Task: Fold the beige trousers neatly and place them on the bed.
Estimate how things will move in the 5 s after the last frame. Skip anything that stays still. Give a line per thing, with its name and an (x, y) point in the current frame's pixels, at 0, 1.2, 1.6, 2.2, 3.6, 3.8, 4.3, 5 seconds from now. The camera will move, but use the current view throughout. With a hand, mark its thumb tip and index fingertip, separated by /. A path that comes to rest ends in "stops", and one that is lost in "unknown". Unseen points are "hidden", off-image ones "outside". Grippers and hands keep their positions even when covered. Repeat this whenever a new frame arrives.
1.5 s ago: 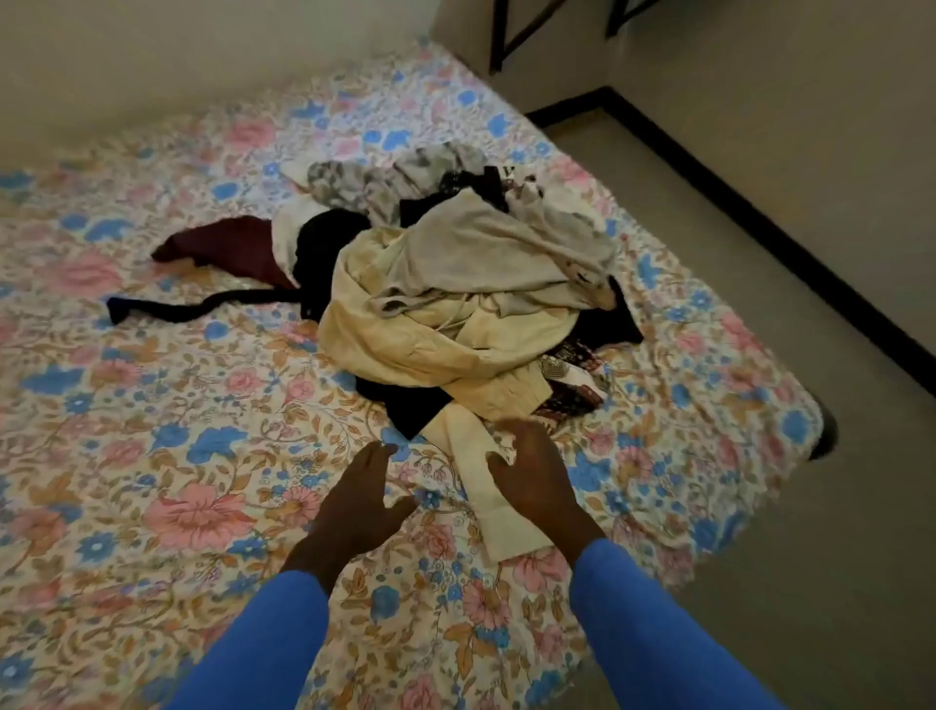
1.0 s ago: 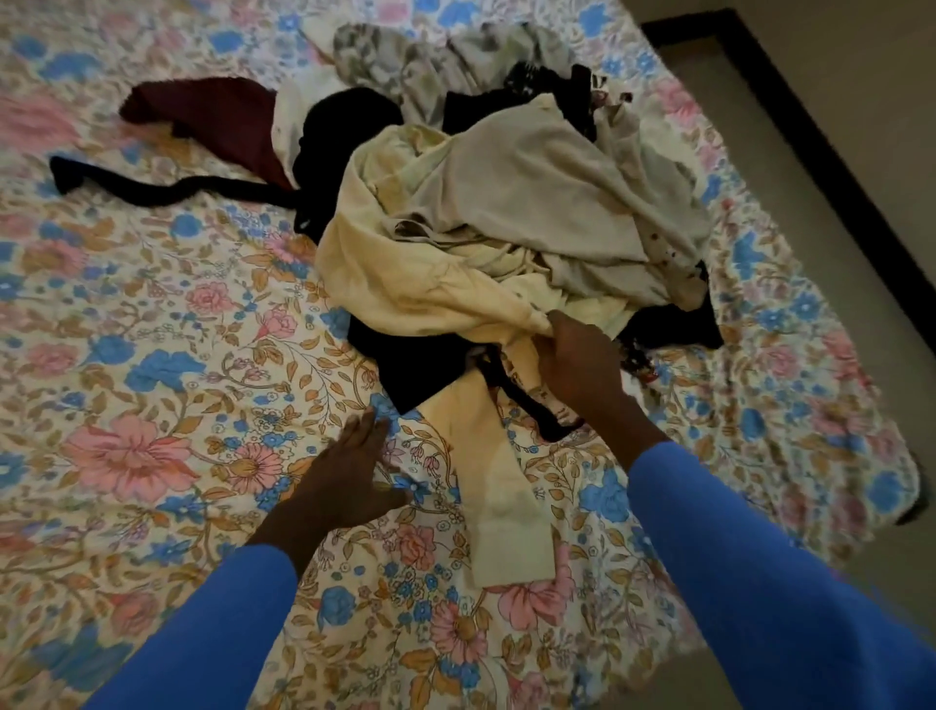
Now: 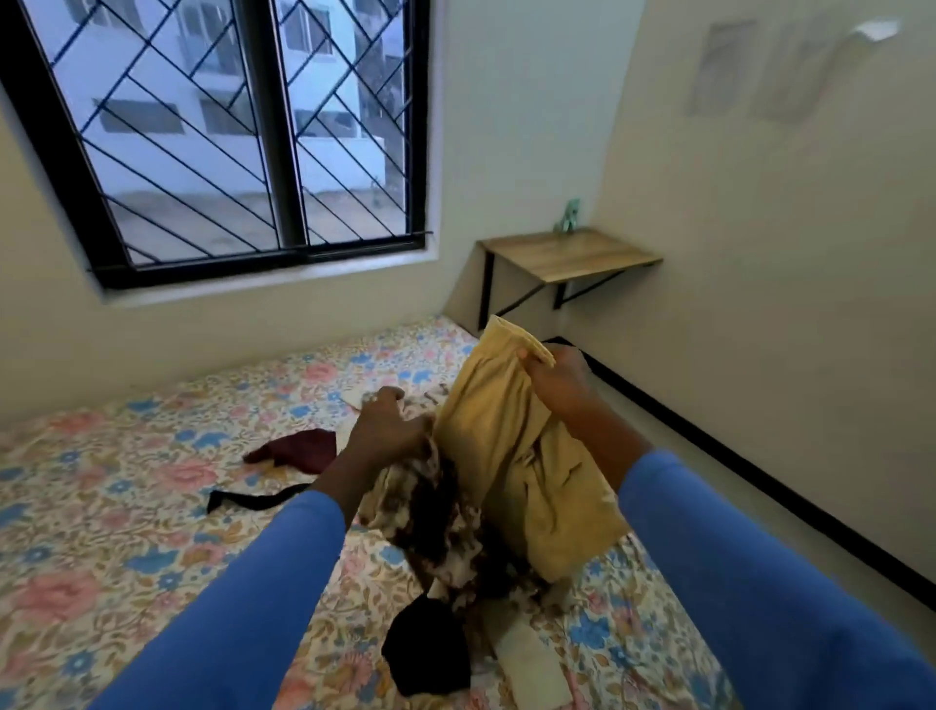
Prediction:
beige cargo trousers: (526, 461) (539, 656) outside outside (692, 623) outside (650, 673) outside
elephant-print shorts: (436, 534) outside stops
left hand: (444, 407)/(414, 384) (680, 683)/(557, 474) (694, 486)/(664, 429) (783, 550)/(755, 518) (544, 380)/(487, 347) (435, 257)/(411, 273) (597, 401)/(564, 417) (658, 595)/(676, 579)
right hand: (522, 344)/(519, 363) (621, 325)/(628, 289) (744, 297)/(758, 214) (782, 596)/(870, 565) outside unknown

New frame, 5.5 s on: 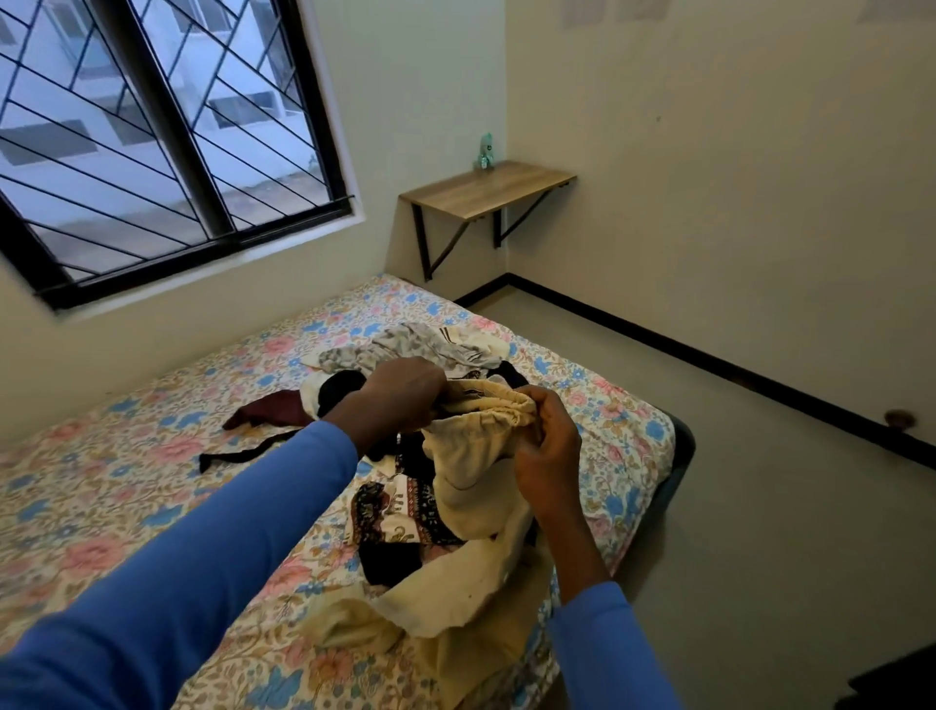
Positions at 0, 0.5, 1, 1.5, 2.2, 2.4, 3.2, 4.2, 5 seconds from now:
beige cargo trousers: (471, 549) (468, 540) (479, 519) (426, 494) (357, 522) (350, 517) (280, 560) (452, 532) (423, 536)
left hand: (444, 403)/(432, 395) (435, 396)/(446, 381) (438, 431)/(447, 396) (394, 323)/(382, 331) (278, 420)/(321, 487) (303, 424)/(372, 461) (54, 482)/(121, 490) (425, 459)/(421, 477) (387, 502)/(383, 503)
right hand: (521, 428)/(513, 395) (544, 435)/(520, 380) (548, 385)/(524, 338) (526, 316)/(515, 266) (373, 287)/(413, 325) (360, 302)/(403, 335) (439, 348)/(409, 405) (524, 461)/(521, 489) (439, 490)/(441, 478)

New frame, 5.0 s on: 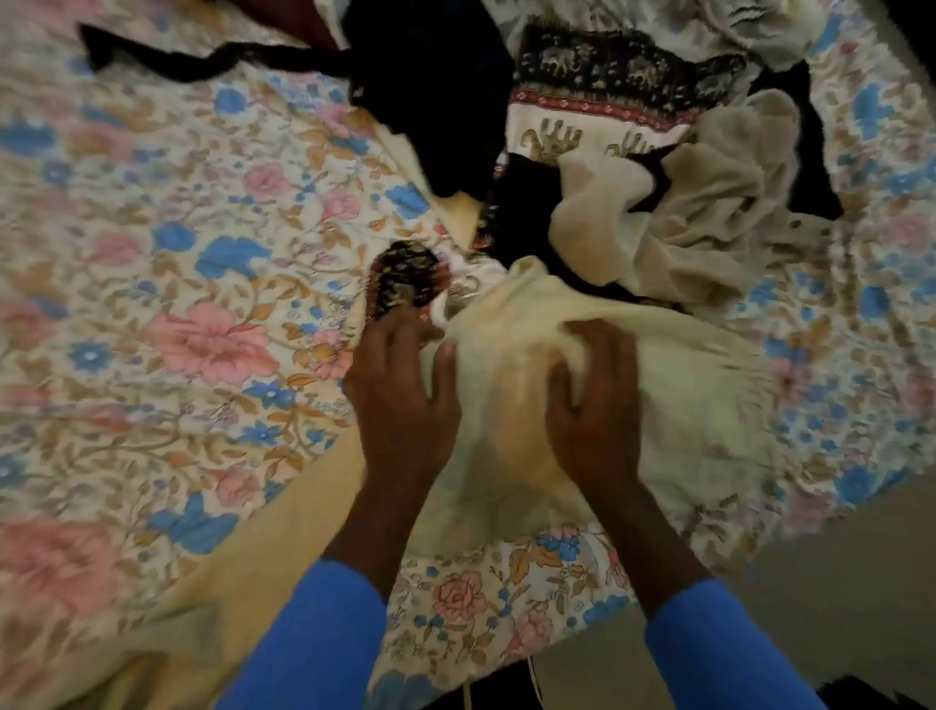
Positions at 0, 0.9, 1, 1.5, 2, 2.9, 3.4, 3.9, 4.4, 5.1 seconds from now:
beige cargo trousers: (497, 447) (434, 487) (433, 488) (425, 466) (413, 436) (248, 494) (269, 468) (210, 508) (224, 504) (253, 481)
left hand: (442, 341)/(432, 332) (288, 652)/(278, 632) (303, 651)/(297, 613) (159, 464)/(167, 475) (217, 473)/(200, 458) (20, 498)/(36, 498) outside (8, 604)/(25, 538) outside (34, 545)/(14, 514)
right hand: (564, 358)/(577, 327) (372, 529)/(384, 510) (372, 525)/(383, 498) (371, 506)/(380, 494) (383, 322)/(369, 314) (108, 573)/(140, 542) (85, 571)/(108, 521) (91, 578)/(85, 542) (214, 477)/(222, 469) (204, 527)/(229, 501)

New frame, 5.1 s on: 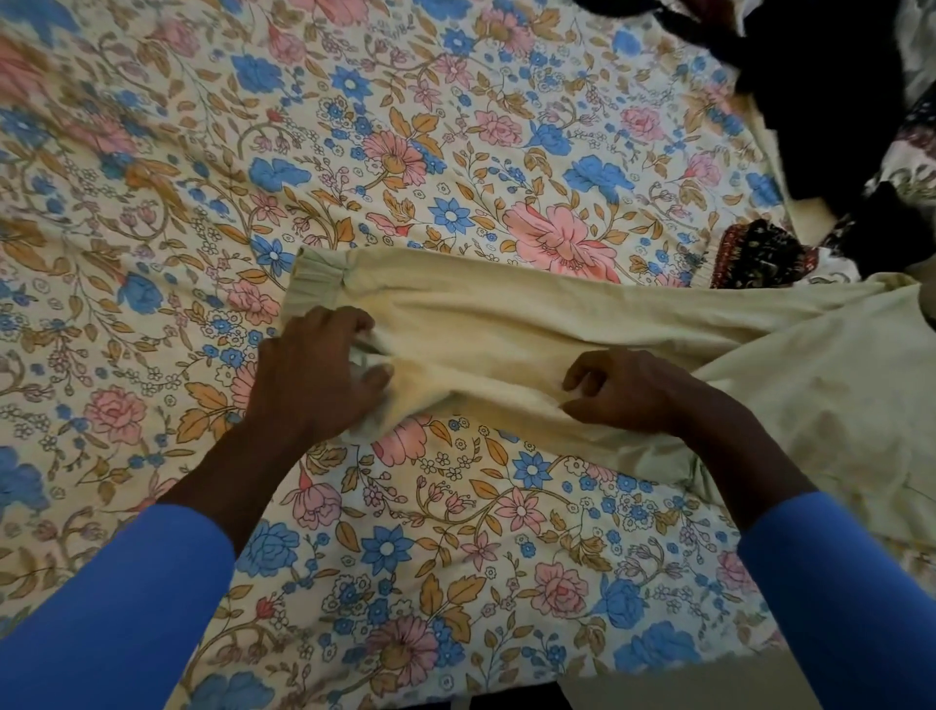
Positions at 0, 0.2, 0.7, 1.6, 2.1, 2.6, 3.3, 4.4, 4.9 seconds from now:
beige cargo trousers: (673, 381) (667, 374) (660, 378) (643, 380) (681, 383) (737, 387) (636, 372) (877, 394) (920, 410)
left hand: (388, 370)/(367, 334) (387, 405)/(374, 370) (340, 307)/(292, 263) (334, 313)/(292, 243) (608, 298)/(629, 270) (695, 295)/(686, 289) (346, 291)/(263, 294) outside (691, 351)/(667, 343)
right hand: (558, 412)/(568, 398) (564, 421)/(571, 405) (574, 267)/(569, 248) (484, 325)/(493, 286) (924, 313)/(913, 273) (904, 274)/(895, 266) (543, 389)/(565, 329) outside/(910, 403) (901, 359)/(933, 330)

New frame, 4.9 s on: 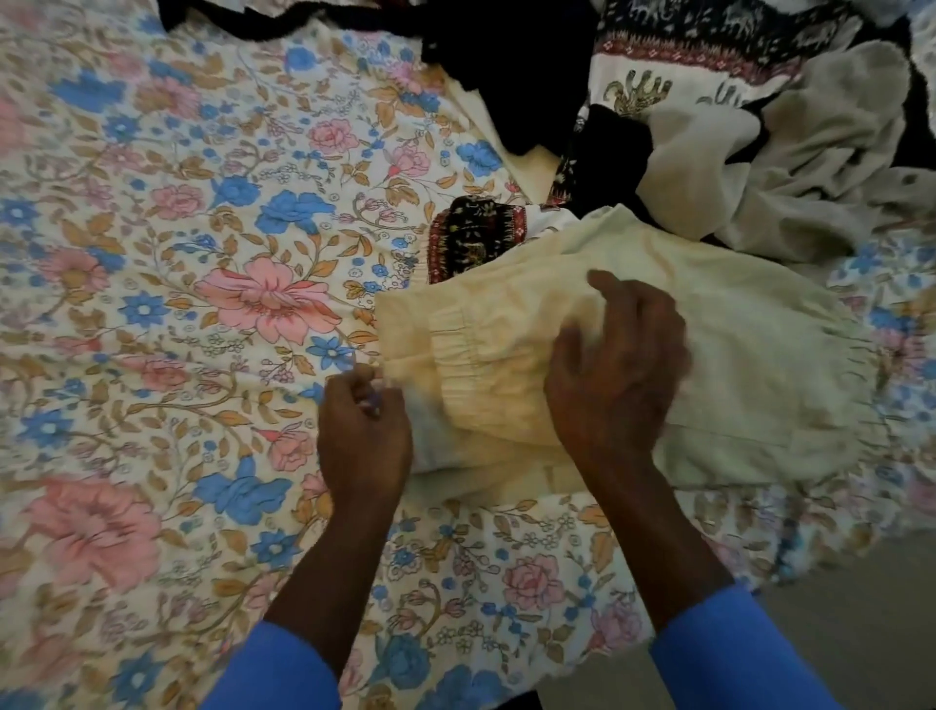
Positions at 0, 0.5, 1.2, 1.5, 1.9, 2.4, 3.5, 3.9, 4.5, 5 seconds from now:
beige cargo trousers: (622, 366) (579, 347) (564, 387) (590, 378) (835, 363) (824, 370) (783, 387) (807, 378) (602, 135) (230, 304)
left hand: (389, 375)/(372, 370) (411, 465)/(400, 441) (381, 401)/(355, 404) (418, 403)/(414, 370) (888, 359)/(891, 307) (823, 381)/(814, 355) (681, 338)/(639, 262) (872, 482)/(822, 371) unknown
right hand: (572, 321)/(599, 276) (375, 305)/(390, 299) (474, 280)/(479, 247) (527, 368)/(528, 333) unknown

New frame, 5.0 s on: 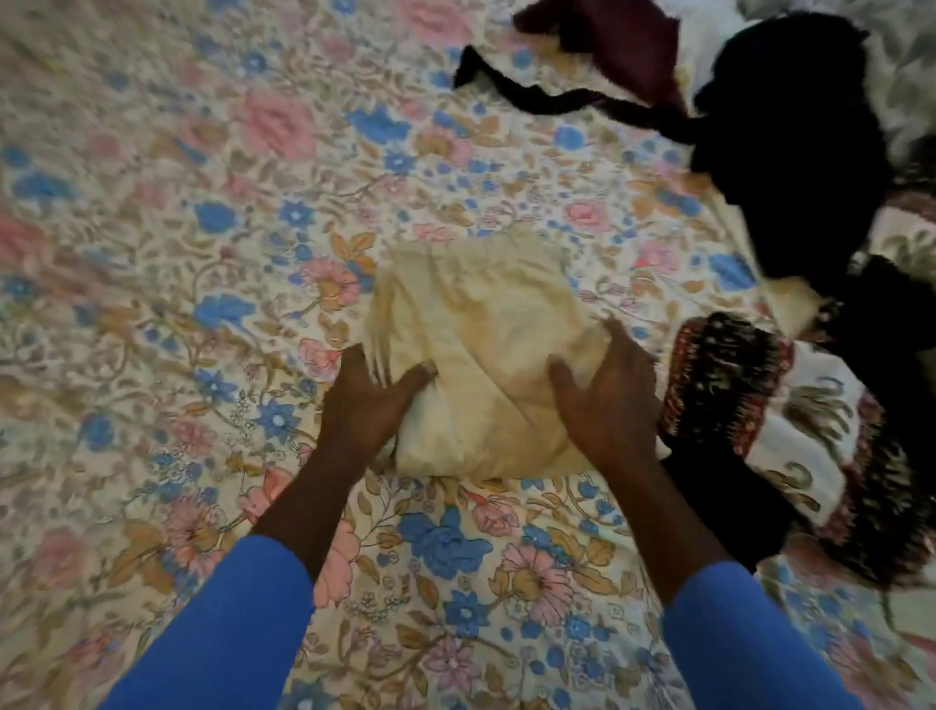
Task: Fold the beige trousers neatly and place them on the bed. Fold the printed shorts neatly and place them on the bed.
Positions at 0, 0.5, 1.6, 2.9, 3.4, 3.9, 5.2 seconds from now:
beige cargo trousers: (486, 359) (403, 272) hidden hidden hidden hidden hidden
left hand: (433, 366)/(387, 353) (298, 286)/(286, 229) (617, 443)/(583, 393) unknown
right hand: (554, 358)/(608, 332) (495, 224)/(492, 265) (769, 458)/(781, 421) unknown

